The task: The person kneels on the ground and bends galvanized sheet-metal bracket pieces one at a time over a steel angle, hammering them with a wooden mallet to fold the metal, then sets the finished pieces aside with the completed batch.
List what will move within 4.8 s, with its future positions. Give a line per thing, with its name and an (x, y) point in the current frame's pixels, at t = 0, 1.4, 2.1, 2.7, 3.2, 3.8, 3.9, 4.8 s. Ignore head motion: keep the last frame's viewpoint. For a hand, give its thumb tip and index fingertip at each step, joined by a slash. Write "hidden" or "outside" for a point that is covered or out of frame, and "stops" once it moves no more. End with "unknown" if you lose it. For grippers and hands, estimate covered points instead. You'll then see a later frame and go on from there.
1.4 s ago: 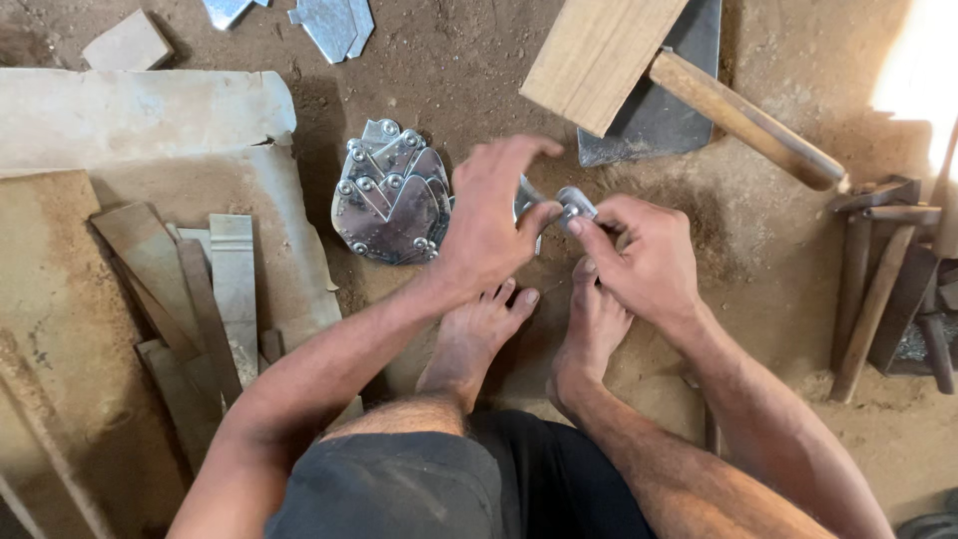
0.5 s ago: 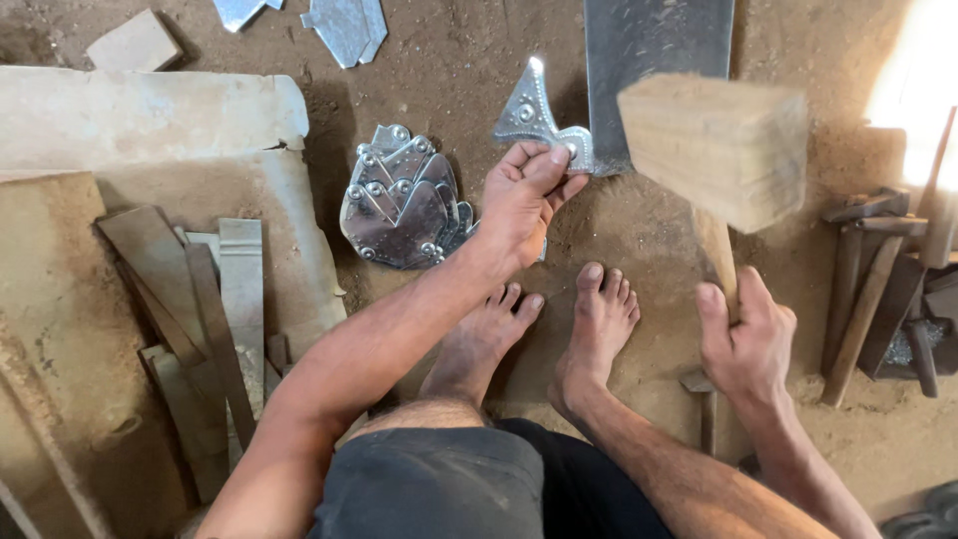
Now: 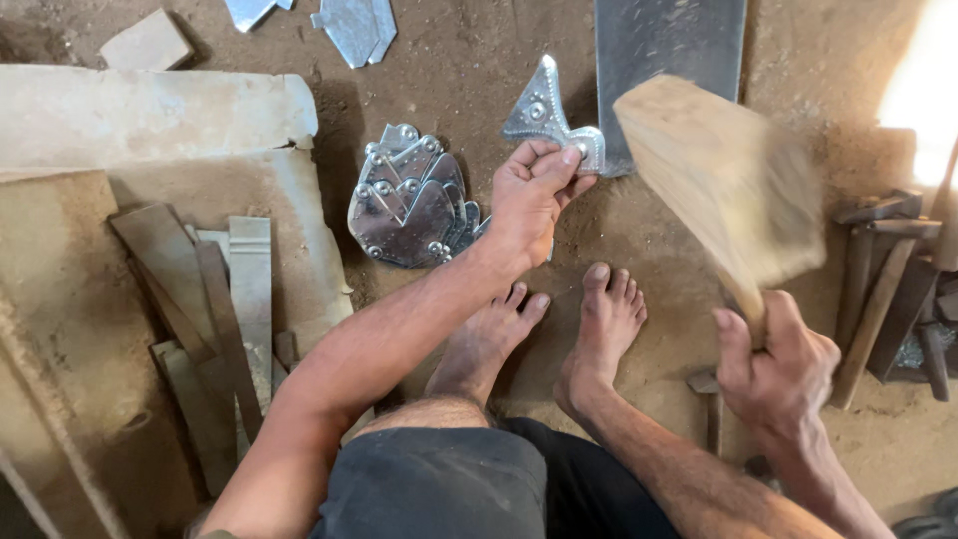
wooden mallet: (721, 187) (698, 255) (690, 227) (855, 175) (838, 129) (787, 71) (814, 83) outside
embossed sheet-metal bracket: (549, 120) (582, 140) (580, 137) (598, 71) (630, 101) (630, 90) (638, 90) (652, 85)
left hand: (571, 151)/(564, 150) (585, 186)/(579, 180) (586, 185)/(578, 180) (608, 20)/outside (612, 105)/(616, 110) (630, 103)/(625, 78) (635, 100)/(629, 77) (648, 89)/(634, 53)
right hand: (718, 306)/(743, 308) (732, 325)/(752, 343) (737, 317)/(751, 335) (784, 312)/(761, 336) (767, 288)/(755, 295) (761, 244)/(805, 196) (769, 243)/(805, 207) (743, 184)/(747, 156)

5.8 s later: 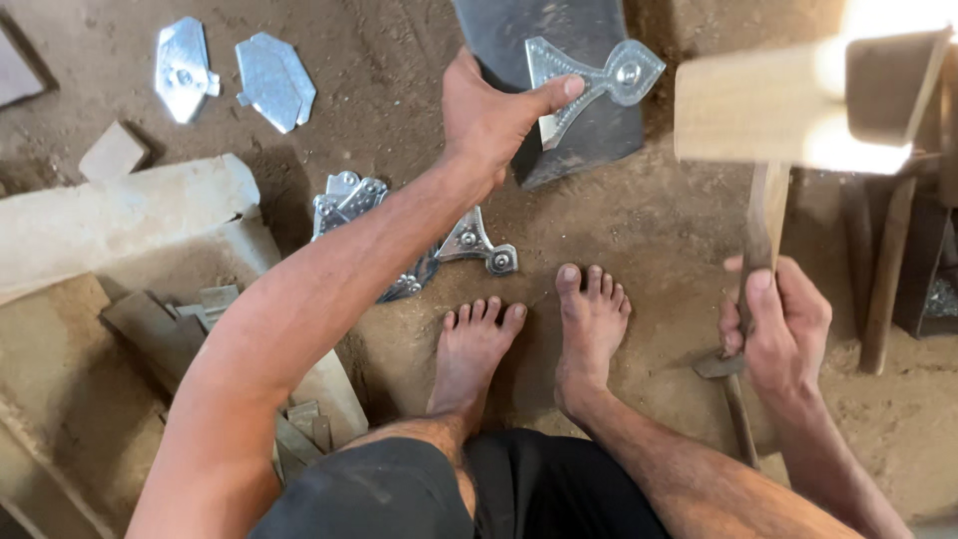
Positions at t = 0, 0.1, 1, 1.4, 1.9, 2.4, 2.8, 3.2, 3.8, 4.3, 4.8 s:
wooden mallet: (786, 108) (816, 67) (735, 42) (721, 59) (758, 54) (769, 39) (790, 46) (763, 63) (613, 198) (641, 149) (667, 199)
embossed sheet-metal bracket: (584, 82) (594, 70) (563, 85) (546, 91) (534, 98) (567, 82) (528, 122) (538, 151) (525, 210) (523, 203) (533, 204)
left hand: (575, 86)/(528, 43) (587, 75)/(517, 30) (560, 88)/(529, 51) (544, 94)/(521, 53) (529, 104)/(514, 64) (573, 79)/(530, 50) (530, 130)/(510, 121) (556, 119)/(458, 8) (507, 167)/(509, 159) (513, 173)/(514, 166) (510, 183)/(513, 179)
right hand: (760, 274)/(735, 270) (788, 256)/(754, 256) (746, 218)/(738, 207) (734, 221)/(733, 207) (754, 230)/(743, 224) (766, 206)/(734, 204) (777, 238)/(748, 243) (751, 261)/(728, 260) (672, 297)/(697, 295) (688, 290)/(706, 283) (690, 303)/(713, 300)

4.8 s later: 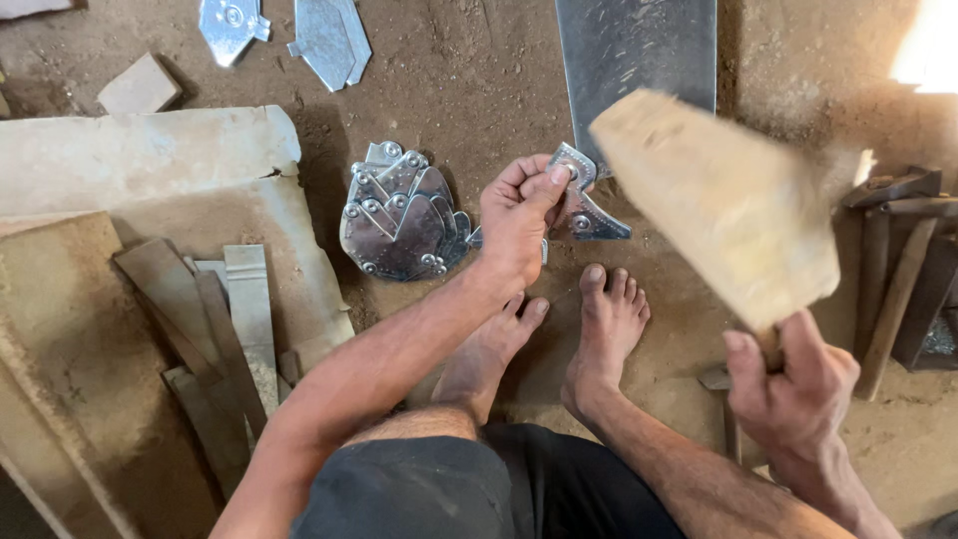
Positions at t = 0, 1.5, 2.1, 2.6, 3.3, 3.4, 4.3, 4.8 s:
wooden mallet: (718, 210) outside outside (723, 185) (717, 210) (668, 195) (836, 180) (801, 173)
embossed sheet-metal bracket: (579, 199) (647, 61) (587, 104) (556, 143) (539, 169) (536, 172) (605, 86) (604, 86)
left hand: (560, 175)/(562, 171) (670, 68)/(618, 28) (605, 110)/(575, 79) (557, 161)/(531, 121) (550, 171)/(528, 172) (548, 175)/(528, 177) (630, 79)/(596, 45) (629, 86)/(608, 62)
right hand: (731, 314)/(751, 313) (836, 243)/(802, 258) (822, 253)/(789, 270) (733, 312)/(764, 327) (727, 319)/(750, 318) (715, 315)/(739, 305) (770, 282)/(781, 287) (757, 270)/(778, 266)

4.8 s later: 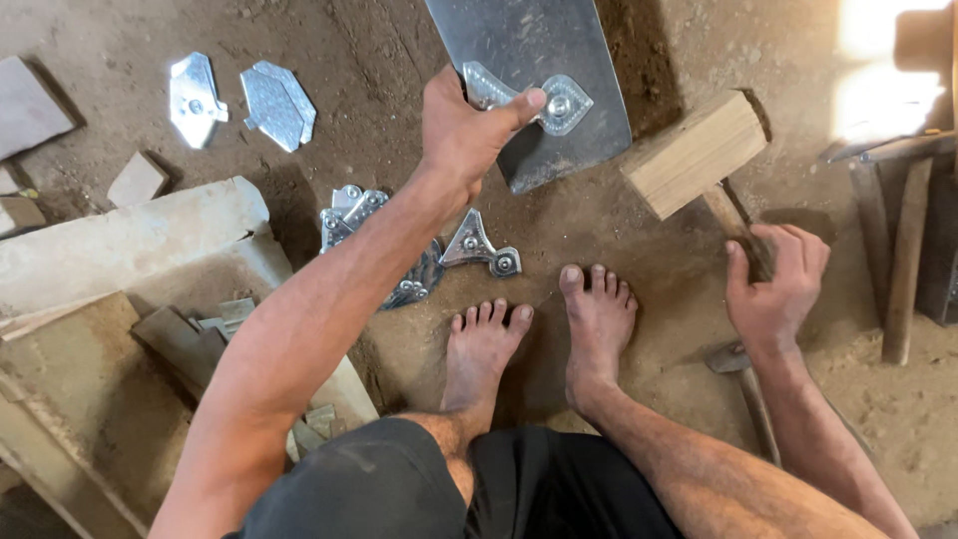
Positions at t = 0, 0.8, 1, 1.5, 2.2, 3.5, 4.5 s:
wooden mallet: (698, 157) (620, 198) stops
embossed sheet-metal bracket: (521, 100) (473, 224) hidden hidden hidden hidden hidden
stack of embossed sheet-metal brackets: (477, 247) (477, 247) (483, 277) (650, 221) (554, 151) (558, 105) (530, 119)
left hand: (542, 96)/(522, 77) (474, 272)/(487, 232) (486, 274)/(495, 251) (615, 258)/(601, 158) (598, 183)/(552, 59) (604, 212)/(526, 46) (597, 201)/(542, 61)
right hand: (736, 245)/(755, 238) (641, 265)/(647, 252) (609, 277)/(612, 264) (616, 211)/(649, 172) (547, 155)/(557, 113) (564, 144)/(592, 126) (542, 143)/(556, 106)

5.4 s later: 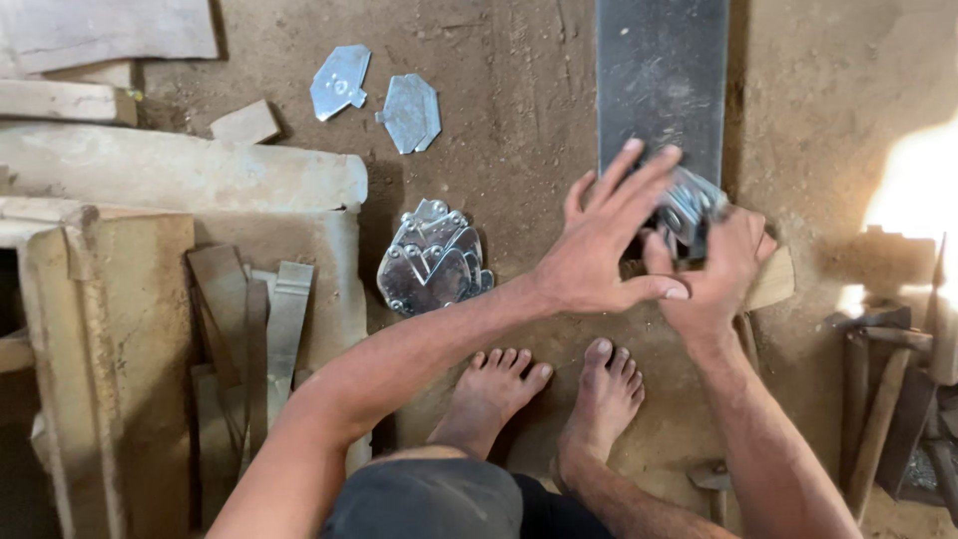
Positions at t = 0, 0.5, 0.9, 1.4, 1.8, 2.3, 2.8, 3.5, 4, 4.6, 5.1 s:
stack of embossed sheet-metal brackets: (684, 210) (718, 227) (695, 210) (685, 234) (683, 226) (707, 215) (733, 207) (687, 223) (534, 163) outside (272, 21)
long steel rail: (662, 87) (662, 87) (662, 87) (662, 87) (662, 87) (662, 87) (662, 87) (662, 87) (662, 87) (670, 80) (668, 62)
left hand: (691, 294)/(688, 173) (696, 299)/(696, 168) (690, 294)/(696, 170) (696, 300)/(699, 174) (702, 291)/(693, 154) (699, 299)/(695, 171) (706, 312)/(690, 171) (695, 282)/(686, 180) (559, 190)/(549, 159) (303, 43)/outside (658, 199)/(682, 162)
right hand: (657, 235)/(688, 212) (661, 221)/(676, 208) (648, 237)/(687, 206) (664, 233)/(691, 205) (662, 227)/(696, 196) (662, 222)/(685, 202) (678, 228)/(703, 210) (659, 237)/(679, 208) (578, 284)/(612, 208) (658, 254)/(677, 239) (661, 256)/(674, 234)

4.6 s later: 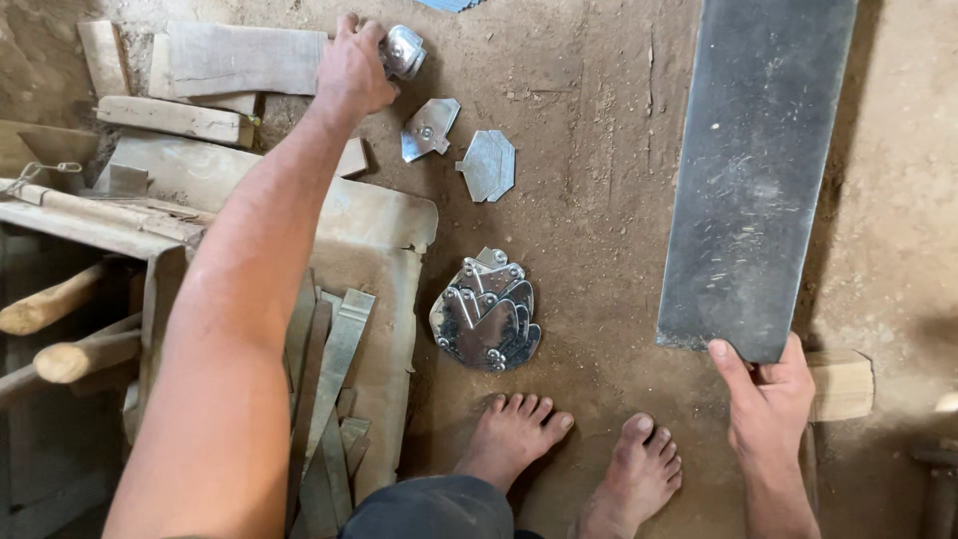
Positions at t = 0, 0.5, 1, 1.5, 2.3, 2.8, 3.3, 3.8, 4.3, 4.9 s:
wooden mallet: (835, 386) (835, 386) (835, 386) (835, 386) (835, 386) (835, 386) (835, 386) (835, 386) (835, 386) (850, 426)
stack of embossed sheet-metal brackets: (398, 54) (379, 74) stops
long steel rail: (756, 177) (757, 156) (755, 156) (666, 167) (652, 156) (693, 171) (690, 236) stops
V-shaped sheet-metal plate: (476, 332) (476, 332) (476, 332) (476, 332) (476, 332) (476, 332) (476, 332) (489, 327) (651, 400) (667, 254)
left hand: (402, 93)/(386, 9) (724, 298)/(756, 267) (807, 356)/(783, 320) (636, 311)/(641, 293) (591, 302)/(610, 288) (643, 351)/(654, 340) (468, 310)/(458, 271) (476, 344)/(467, 332) (625, 394)/(635, 367) (635, 259)/(636, 234)
right hand: (716, 345)/(741, 333) (720, 345)/(737, 326) (720, 345)/(738, 337) (596, 317)/(614, 309) (655, 287)/(635, 289) (698, 337)/(684, 357) (676, 392)/(661, 385) (662, 427)/(649, 417) (675, 421)/(661, 406) (811, 521)/(815, 513)

